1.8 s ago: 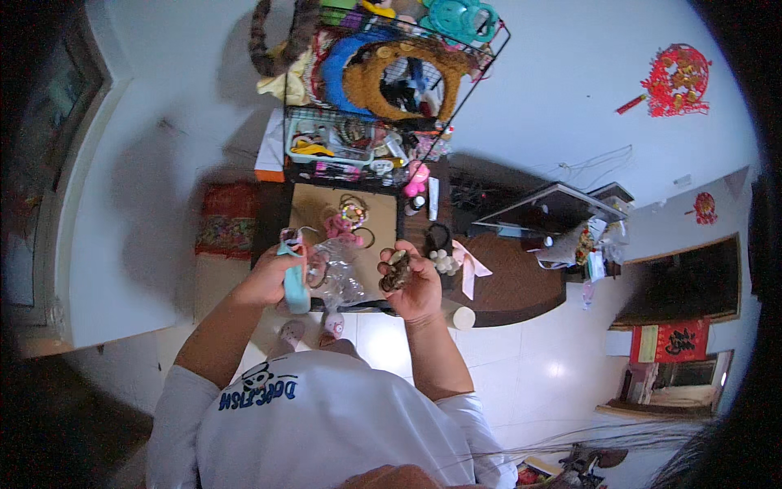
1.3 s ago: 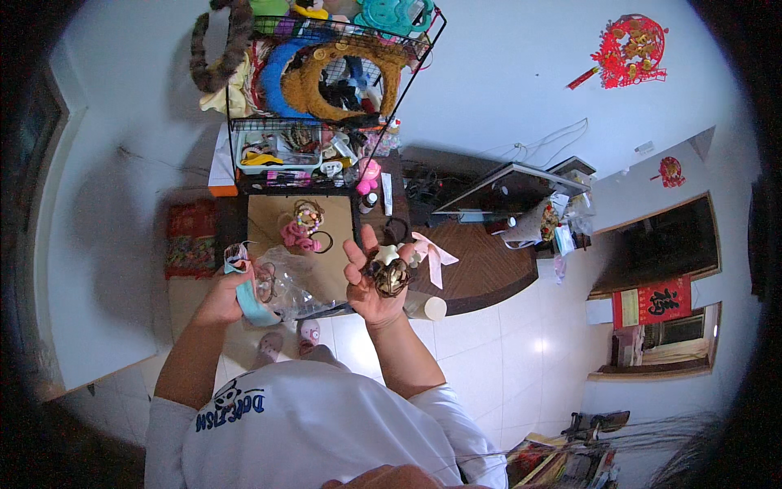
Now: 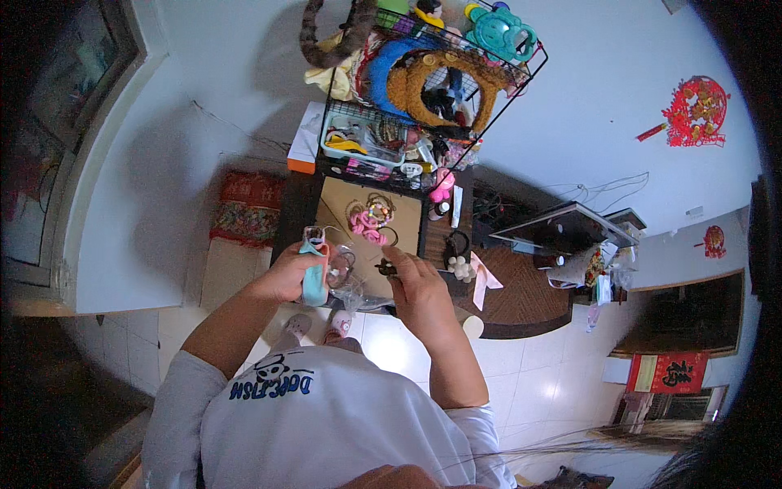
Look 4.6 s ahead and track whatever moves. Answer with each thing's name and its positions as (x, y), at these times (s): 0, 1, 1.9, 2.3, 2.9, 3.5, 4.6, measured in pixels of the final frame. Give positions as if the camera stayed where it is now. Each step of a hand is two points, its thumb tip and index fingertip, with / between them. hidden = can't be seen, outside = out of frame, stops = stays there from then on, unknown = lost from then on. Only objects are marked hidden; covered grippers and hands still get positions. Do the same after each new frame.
teal patterned cloth: (314, 273) (325, 292) (297, 296) (293, 300) (320, 281) stops
clear plastic bag: (345, 271) (355, 297) (335, 294) (329, 293) (363, 267) (358, 266) (355, 270)
bunch of brown hair ties: (387, 268) (351, 292) (324, 286) (317, 285) (350, 264) (349, 264) (347, 270)
multicolored bead bracelet: (379, 211) (379, 211) (379, 210) (390, 201) (387, 236) (370, 258) hidden
left hand: (322, 259)/(328, 251) (332, 274)/(338, 267) (301, 279)/(317, 265) (294, 277)/(304, 270) (323, 259)/(327, 254) (319, 264)/(324, 252) (322, 268)/(329, 260)
right hand: (395, 279)/(393, 252) (373, 299)/(366, 281) (390, 212)/(399, 206) (408, 199)/(409, 202) (404, 235)/(405, 223) (393, 255)/(380, 240) (376, 263)/(373, 247)

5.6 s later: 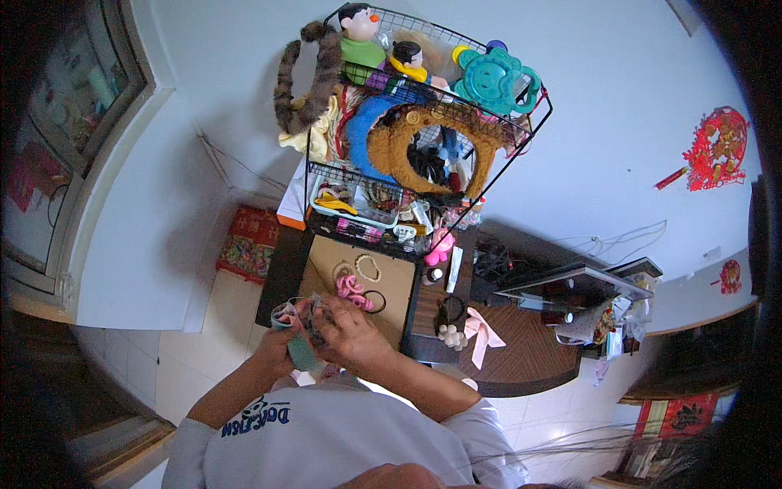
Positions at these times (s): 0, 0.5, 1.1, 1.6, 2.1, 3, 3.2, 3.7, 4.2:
teal patterned cloth: (297, 342) (262, 358) (234, 370) (236, 367) (220, 372) (212, 371) (212, 376) (208, 369) (215, 360)
clear plastic bag: (318, 318) (350, 196) (353, 195) stops
pink hair ties: (351, 290) (351, 290) (351, 290) (360, 280) (381, 269) (329, 191) (321, 189) (328, 197) (328, 197)
left hand: (299, 316)/(312, 298) (257, 333)/(266, 313) (223, 348)/(230, 329) (225, 341)/(238, 324) (209, 347)/(217, 330) (199, 348)/(206, 332) (196, 352)/(203, 336) (195, 345)/(201, 327) (205, 336)/(214, 318)
right hand: (324, 343)/(320, 316) (344, 191)/(351, 191) (341, 205)/(347, 187) (353, 283)/(369, 274) (369, 271)/(373, 265) (319, 196)/(341, 175) (303, 196)/(334, 165) (326, 206)/(338, 183) (387, 307)/(392, 301)

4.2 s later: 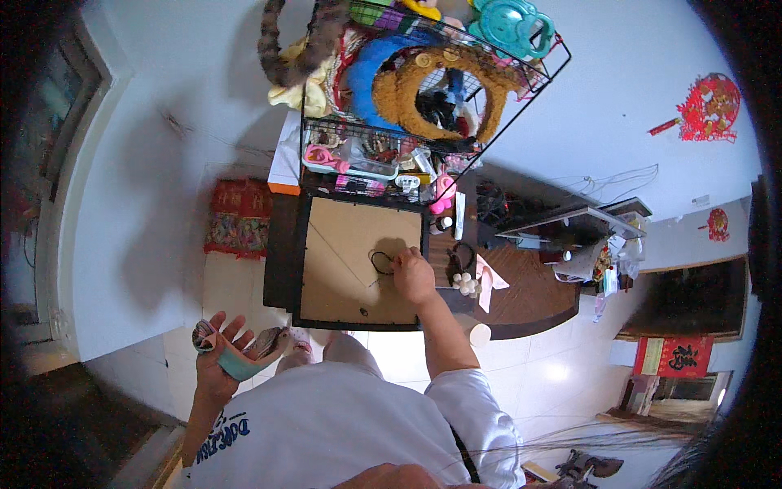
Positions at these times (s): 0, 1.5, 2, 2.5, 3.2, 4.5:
teal patterned cloth: (233, 361) (247, 372) (253, 373) (269, 370) (273, 366) (266, 370)
black hair tie: (384, 262) (396, 233) (366, 195) (373, 203) (382, 213) (404, 202)
black hair tie: hidden hidden hidden hidden (384, 176) (411, 160)
left hand: (217, 337)/(221, 313) (234, 348)/(238, 334) (239, 347)/(242, 333) (254, 345)/(253, 329) (260, 341)/(263, 328) (252, 347)/(254, 334)
right hand: (396, 264)/(400, 257) (398, 203)/(399, 204) (366, 194)/(366, 186) (348, 173)/(349, 168) (378, 169)/(374, 173) (406, 159)/(406, 163)

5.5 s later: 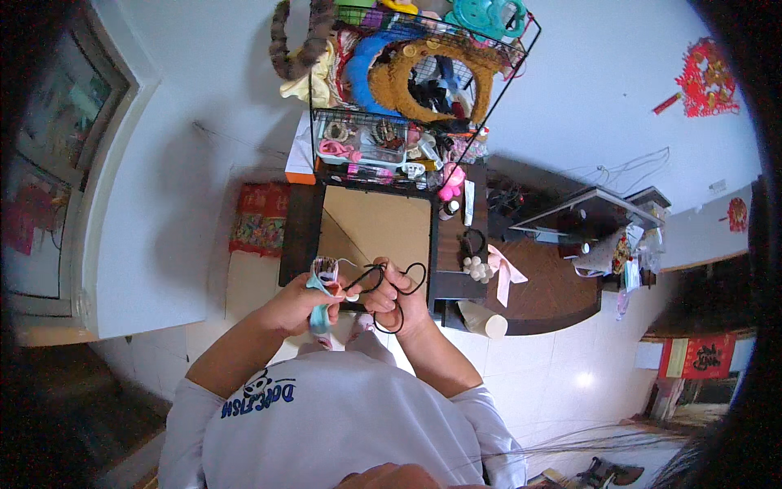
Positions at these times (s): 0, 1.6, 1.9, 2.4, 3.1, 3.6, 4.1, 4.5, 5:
teal patterned cloth: (320, 297) (253, 318) (251, 317) (270, 310) (272, 311) (259, 311) (256, 315) (256, 319) (258, 322)
black hair tie: (389, 318) (353, 361) (355, 361) (329, 359) (312, 355) (319, 348) (318, 354) (317, 350) (324, 354)
black hair tie: (412, 279) (378, 330) (379, 329) (355, 314) (322, 337) (320, 327) (319, 337) (329, 340) (353, 328)
black hair tie with white bead: (365, 280) (307, 305) (308, 304) (302, 295) (297, 295) (296, 296) (295, 304) (290, 309) (296, 312)
left hand: (338, 295)/(343, 286) (251, 284)/(256, 279) (253, 281)/(254, 282) (273, 277)/(275, 283) (272, 276)/(273, 279) (260, 280)/(264, 284) (261, 293)/(269, 284) (266, 308)/(273, 295) (270, 317)/(274, 306)
right hand: (393, 265)/(384, 266) (373, 303)/(363, 319) (374, 302)/(363, 316) (337, 292)/(326, 311) (295, 310)/(290, 296) (304, 316)/(304, 299) (303, 325)/(301, 305) (305, 315)/(301, 294) (324, 298)/(324, 301)

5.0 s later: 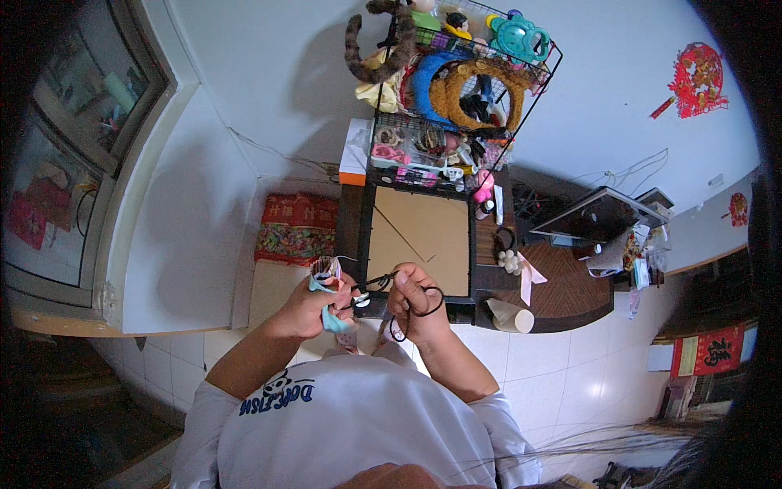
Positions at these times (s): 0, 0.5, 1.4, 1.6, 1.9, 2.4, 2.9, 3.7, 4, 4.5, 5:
teal patterned cloth: (329, 303) (329, 304) (331, 294) (336, 298) (342, 302) (342, 298) (332, 293) (336, 315) (345, 317) (363, 305) (355, 315)
black hair tie: (398, 328) (423, 319) (407, 326) (408, 331) (405, 330) (418, 322) (436, 308) hidden hidden hidden hidden
black hair tie: (426, 301) (459, 290) (445, 287) (445, 286) (421, 295) (451, 280) (466, 270) hidden hidden hidden hidden
black hair tie with white bead: (370, 290) (380, 284) (358, 289) (360, 296) (366, 301) (409, 276) (432, 263) hidden hidden hidden hidden
left hand: (342, 298)/(346, 286) (342, 293)/(349, 283) (334, 271)/(336, 269) (338, 273)/(340, 272) (345, 275)/(349, 274) (349, 273)/(356, 271) (325, 251)/(343, 281) (329, 282)/(333, 292) (337, 285)/(341, 294) (362, 273)/(363, 282) (350, 283)/(352, 293)
right hand: (400, 274)/(397, 278) (434, 265)/(433, 276) (429, 265)/(400, 266) (433, 265)/(403, 264) (396, 279)/(384, 273) (428, 266)/(421, 272) (448, 254)/(441, 256) (429, 148)/(431, 143) (442, 150)/(440, 146) (447, 156)/(446, 153) (441, 164)/(444, 162)

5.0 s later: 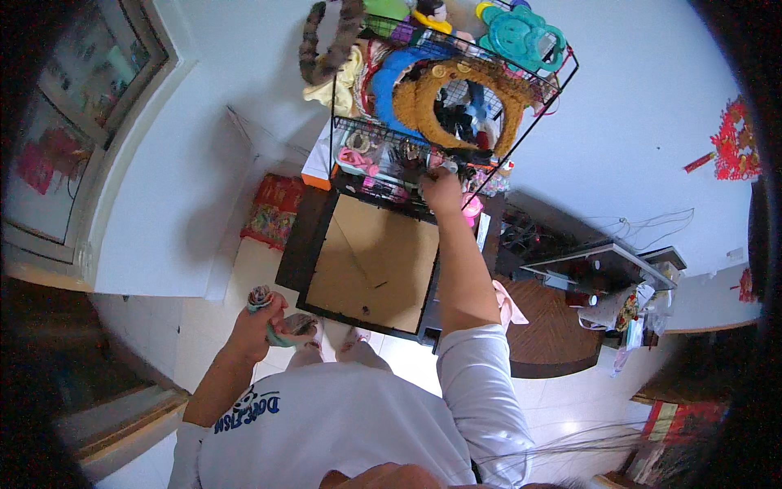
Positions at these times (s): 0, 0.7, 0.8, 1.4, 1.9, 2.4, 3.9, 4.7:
teal patterned cloth: (276, 329) (266, 331) (262, 330) (246, 328) (244, 333) (263, 320) (274, 328) (335, 311)
black photo frame: (374, 263) (376, 263) (375, 264) (389, 204) (404, 179) stops
left hand: (277, 297)/(279, 306) (247, 293)/(251, 306) (243, 290)/(248, 304) (238, 292)/(242, 306) (233, 298)/(237, 310) (251, 283)/(253, 294) (260, 292)/(261, 302) (349, 291)/(343, 301)
right hand: (424, 179)/(429, 177) (369, 324)/(360, 292) (368, 325)/(357, 297) (435, 206)/(424, 176) (443, 148)/(439, 119) (455, 303)/(484, 282) (456, 179)/(452, 175) (360, 345)/(372, 312)

